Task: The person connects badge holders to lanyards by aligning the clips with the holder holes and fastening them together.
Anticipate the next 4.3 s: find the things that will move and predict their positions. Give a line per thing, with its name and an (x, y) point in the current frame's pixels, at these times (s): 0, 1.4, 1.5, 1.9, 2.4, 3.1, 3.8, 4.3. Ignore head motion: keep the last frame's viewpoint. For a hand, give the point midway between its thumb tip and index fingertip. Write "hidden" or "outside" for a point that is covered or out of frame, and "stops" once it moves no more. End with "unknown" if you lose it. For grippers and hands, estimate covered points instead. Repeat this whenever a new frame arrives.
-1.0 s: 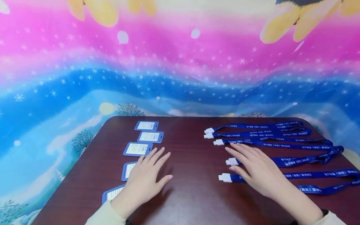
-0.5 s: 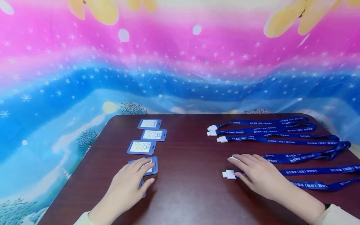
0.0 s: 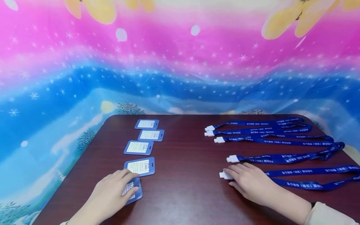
blue badge holder: (127, 191) (133, 189) (134, 189) (138, 188) (144, 187) (156, 184) (159, 182) (159, 183)
blue lanyard with white clip: (294, 172) (292, 172) (291, 172) (284, 171) (273, 170) (272, 169) (266, 168) (256, 167)
left hand: (140, 185) (140, 192) (142, 192) (147, 191) (153, 188) (164, 186) (167, 186) (167, 185)
right hand: (229, 179) (227, 178) (226, 178) (218, 178) (210, 179) (209, 178) (202, 177) (193, 179)

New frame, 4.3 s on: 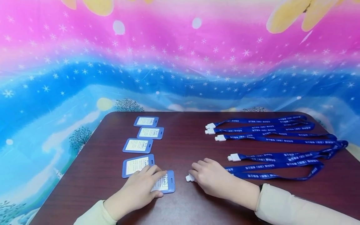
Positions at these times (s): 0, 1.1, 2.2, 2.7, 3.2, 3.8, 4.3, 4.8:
blue lanyard with white clip: (259, 167) (244, 169) (244, 170) (242, 174) stops
left hand: (167, 184) (166, 184) (166, 185) (164, 183) (162, 183) (159, 180) (150, 167) (146, 164)
right hand: (193, 178) (180, 177) (181, 181) (195, 172) (210, 166) (233, 160) stops

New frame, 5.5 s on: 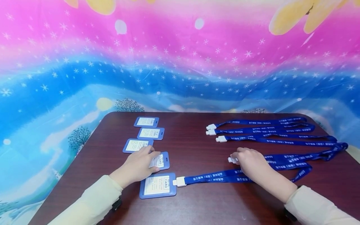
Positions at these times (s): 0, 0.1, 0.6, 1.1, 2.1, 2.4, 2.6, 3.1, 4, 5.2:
blue badge holder: (155, 162) (157, 161) stops
blue lanyard with white clip: (290, 159) (290, 159) (291, 159) (283, 160) (261, 158) (253, 157) (248, 157) (239, 157) stops
right hand: (237, 162) (237, 162) (236, 162) (228, 160) (203, 161) (195, 159) (190, 159) (182, 159) (178, 158) (196, 152)

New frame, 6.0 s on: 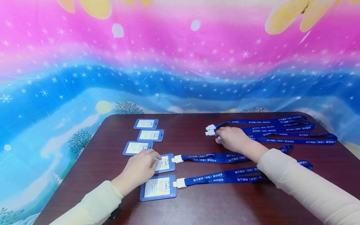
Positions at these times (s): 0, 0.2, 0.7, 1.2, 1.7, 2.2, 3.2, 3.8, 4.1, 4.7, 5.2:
blue badge holder: (138, 148) (138, 148) (138, 148) (139, 148) (140, 148) (146, 148) (162, 149) stops
blue lanyard with white clip: (278, 141) (278, 141) (278, 141) (277, 140) (278, 141) (278, 141) (278, 140) (273, 141) (263, 141) (245, 142) (235, 143)
left hand: (161, 163) (161, 162) (152, 154) (149, 149) (148, 148) (154, 149) (170, 149) stops
right hand: (219, 140) (222, 140) (223, 140) (223, 140) (223, 140) (222, 140) (223, 140) (218, 142) (209, 142) (190, 145) (182, 147)

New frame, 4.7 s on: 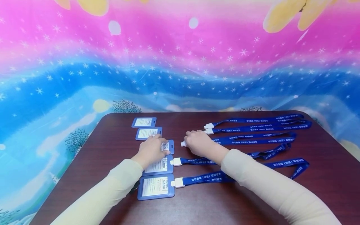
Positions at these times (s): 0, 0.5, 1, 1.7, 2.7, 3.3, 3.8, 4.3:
blue lanyard with white clip: (242, 141) (233, 143) (231, 143) (230, 142) (229, 143) (225, 143) stops
left hand: (170, 148) (170, 147) (170, 147) (170, 147) (169, 147) (165, 146) stops
right hand: (188, 144) (180, 146) (180, 146) (179, 145) (177, 146) (188, 141) (205, 132) (209, 132)

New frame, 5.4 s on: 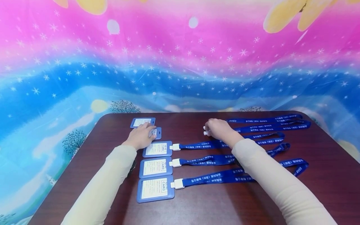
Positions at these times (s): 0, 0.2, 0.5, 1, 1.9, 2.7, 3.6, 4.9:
blue badge holder: (150, 134) (152, 133) (157, 133) (162, 134) stops
blue lanyard with white clip: (257, 129) (257, 129) (257, 129) (257, 129) (251, 130) (233, 132) (228, 131) (228, 131)
left hand: (157, 132) (159, 132) (165, 132) (170, 133) stops
right hand: (209, 133) (209, 133) (209, 133) (209, 133) (203, 134) (182, 133) (177, 133) (177, 134)

